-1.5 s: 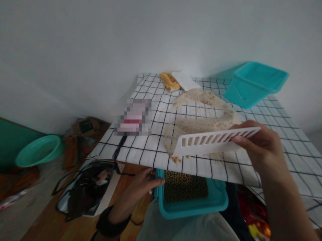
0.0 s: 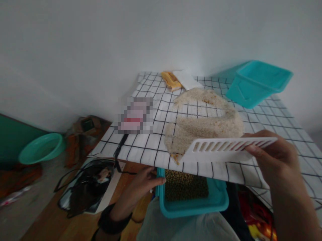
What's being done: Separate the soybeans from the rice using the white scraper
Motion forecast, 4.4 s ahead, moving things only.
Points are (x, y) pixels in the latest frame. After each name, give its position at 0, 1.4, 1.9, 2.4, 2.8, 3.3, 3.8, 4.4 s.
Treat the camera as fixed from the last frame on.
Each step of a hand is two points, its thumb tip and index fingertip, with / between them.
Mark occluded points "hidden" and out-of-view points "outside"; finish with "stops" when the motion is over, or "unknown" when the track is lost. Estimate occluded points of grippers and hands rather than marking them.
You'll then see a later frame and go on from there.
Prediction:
white slotted plastic scraper: (226, 150) (226, 151) (218, 148) (244, 146) (239, 150) (234, 153) (234, 157) (231, 163)
right hand: (243, 145)/(245, 142) (243, 146)/(244, 144) (238, 144)/(240, 142) (260, 145)/(267, 146) (255, 149)/(263, 148) (252, 152)/(253, 150) (255, 158)/(253, 154) (251, 161)/(248, 156)

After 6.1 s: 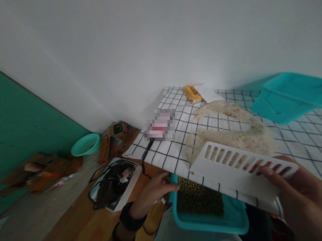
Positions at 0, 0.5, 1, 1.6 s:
white slotted plastic scraper: (241, 169) (250, 168) (262, 173) (251, 163)
right hand: (261, 174)/(255, 167) (267, 169)/(265, 164) (281, 170)/(283, 170) (268, 163)/(268, 162)

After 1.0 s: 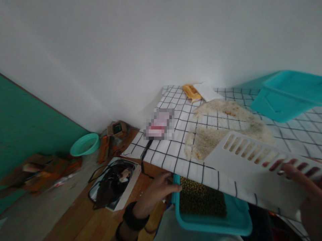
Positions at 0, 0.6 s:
white slotted plastic scraper: (262, 169) (251, 160)
right hand: (282, 166)/(283, 166) (268, 160)/(268, 159)

